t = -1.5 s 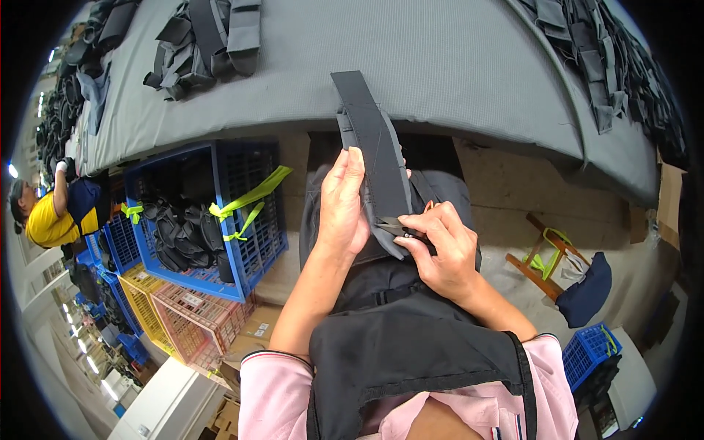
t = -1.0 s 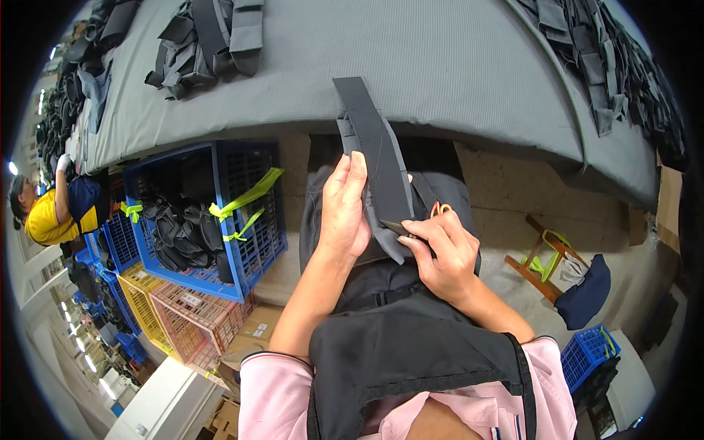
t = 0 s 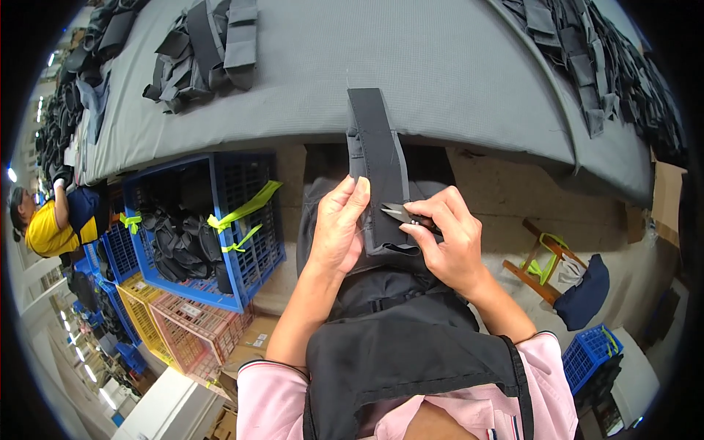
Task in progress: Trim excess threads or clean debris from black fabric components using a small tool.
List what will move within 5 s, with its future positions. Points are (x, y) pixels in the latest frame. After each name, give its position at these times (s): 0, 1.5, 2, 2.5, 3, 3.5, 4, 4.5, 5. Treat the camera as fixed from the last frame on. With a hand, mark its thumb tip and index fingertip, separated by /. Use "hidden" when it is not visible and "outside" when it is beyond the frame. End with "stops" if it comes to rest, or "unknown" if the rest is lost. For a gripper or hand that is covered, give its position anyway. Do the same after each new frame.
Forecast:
black and grey fabric strap: (381, 172) (378, 180) (384, 186) (387, 188) (390, 190) (394, 191) (398, 200) stops
small thread snips: (410, 218) (427, 221) (425, 224) (432, 230) (449, 212) (452, 195) stops
left hand: (363, 181)/(374, 177) (358, 180)/(378, 179) (361, 183)/(379, 188) (366, 184)/(384, 192) (372, 187)/(379, 167) (376, 189)/(396, 174) (383, 199)/(399, 185) stops
right hand: (406, 225)/(412, 209) (426, 229)/(432, 215) (428, 233)/(432, 217) (432, 238)/(439, 222) (442, 219)/(452, 205) (446, 207)/(455, 184) stops

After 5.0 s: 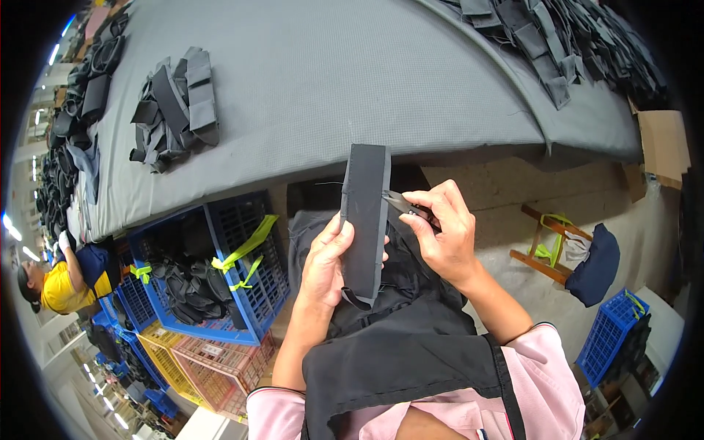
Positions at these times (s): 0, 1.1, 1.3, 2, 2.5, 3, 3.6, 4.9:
black and grey fabric strap: (365, 223) (365, 225) (365, 225) (371, 231) (332, 224) (337, 225) (345, 225) (386, 249)
small thread snips: (410, 208) (410, 212) (422, 213) (390, 206) (387, 234) (361, 260) (359, 258) (424, 230)
left hand: (347, 223)/(366, 208) (351, 226)/(365, 208) (348, 222)/(362, 211) (359, 229)/(374, 216) (316, 208)/(334, 218) (332, 209)/(342, 230) (340, 209)/(349, 230) (364, 241)/(378, 208)
right hand: (409, 215)/(410, 196) (409, 218)/(409, 200) (413, 219)/(414, 200) (397, 211)/(391, 195) (385, 246)/(381, 225) (363, 267)/(356, 250) (365, 264)/(357, 251) (428, 235)/(430, 223)

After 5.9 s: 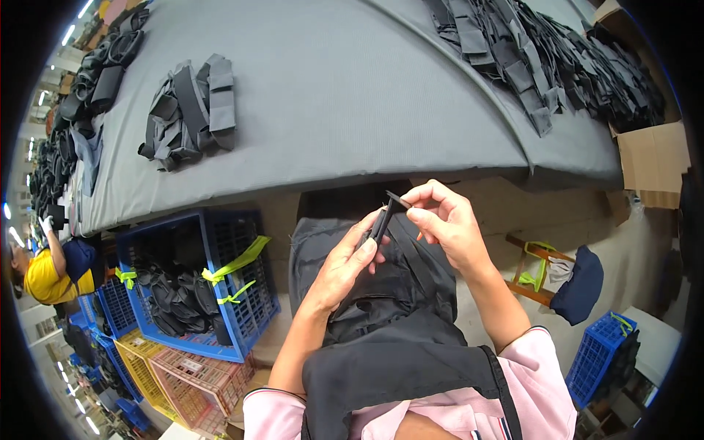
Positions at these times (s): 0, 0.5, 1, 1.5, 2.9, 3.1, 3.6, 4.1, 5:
black and grey fabric strap: (381, 223) (397, 224) (366, 241) (369, 244) (369, 241) (365, 254) (369, 257) (372, 257) (359, 233)
small thread snips: (416, 210) (434, 189) (429, 228) (406, 225) (389, 242) (385, 232) (393, 242) (393, 242) (392, 261)
left hand: (375, 240)/(378, 211) (403, 261)/(369, 193) (374, 225)/(378, 221) (378, 231)/(379, 225) (377, 243)/(372, 243) (375, 251)/(372, 252) (380, 255)/(377, 257) (381, 253)/(381, 255) (359, 234)/(362, 220)
right hand: (410, 209)/(408, 202) (417, 201)/(417, 200) (420, 233)/(426, 215) (405, 229)/(405, 215) (384, 241)/(379, 229) (380, 238)/(381, 224) (396, 253)/(390, 232) (396, 252)/(393, 237) (396, 262)/(393, 247)

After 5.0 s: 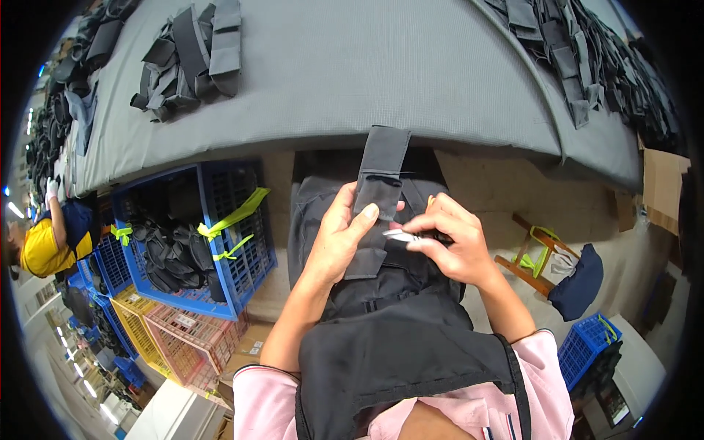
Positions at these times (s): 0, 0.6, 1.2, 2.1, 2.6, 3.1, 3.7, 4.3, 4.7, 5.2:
black and grey fabric strap: (376, 200) (383, 208) (390, 209) (399, 210) (398, 211) (401, 214) (336, 179) (333, 184) (318, 179) (320, 179)
small thread snips: (411, 236) (429, 194) (430, 192) (412, 197) (409, 196) (414, 197) (413, 232) (391, 246) (394, 240) (396, 238)
left hand: (377, 202)/(380, 184) (385, 213)/(388, 188) (390, 215)/(391, 185) (400, 225)/(399, 190) (399, 225)/(397, 192) (402, 224)/(401, 194) (327, 168)/(345, 158) (311, 161)/(329, 154) (290, 166)/(308, 153) (289, 170)/(313, 151)
right hand: (415, 238)/(415, 221) (422, 198)/(430, 181) (424, 197)/(433, 183) (428, 208)/(418, 187) (429, 209)/(418, 188) (432, 208)/(419, 190) (412, 240)/(413, 223) (390, 255)/(392, 240) (387, 248)/(396, 232) (390, 243)/(397, 229)

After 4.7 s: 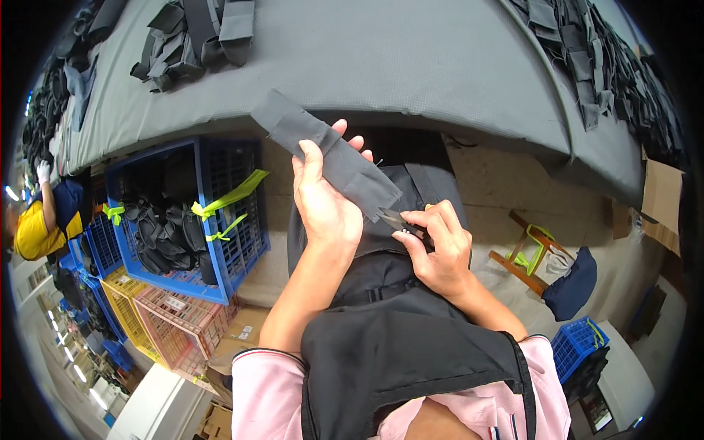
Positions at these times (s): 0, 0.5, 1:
black and grey fabric strap: (330, 155) (332, 156) (348, 147)
left hand: (302, 139)/(321, 128) (300, 143)/(326, 126) (318, 132)/(344, 117)

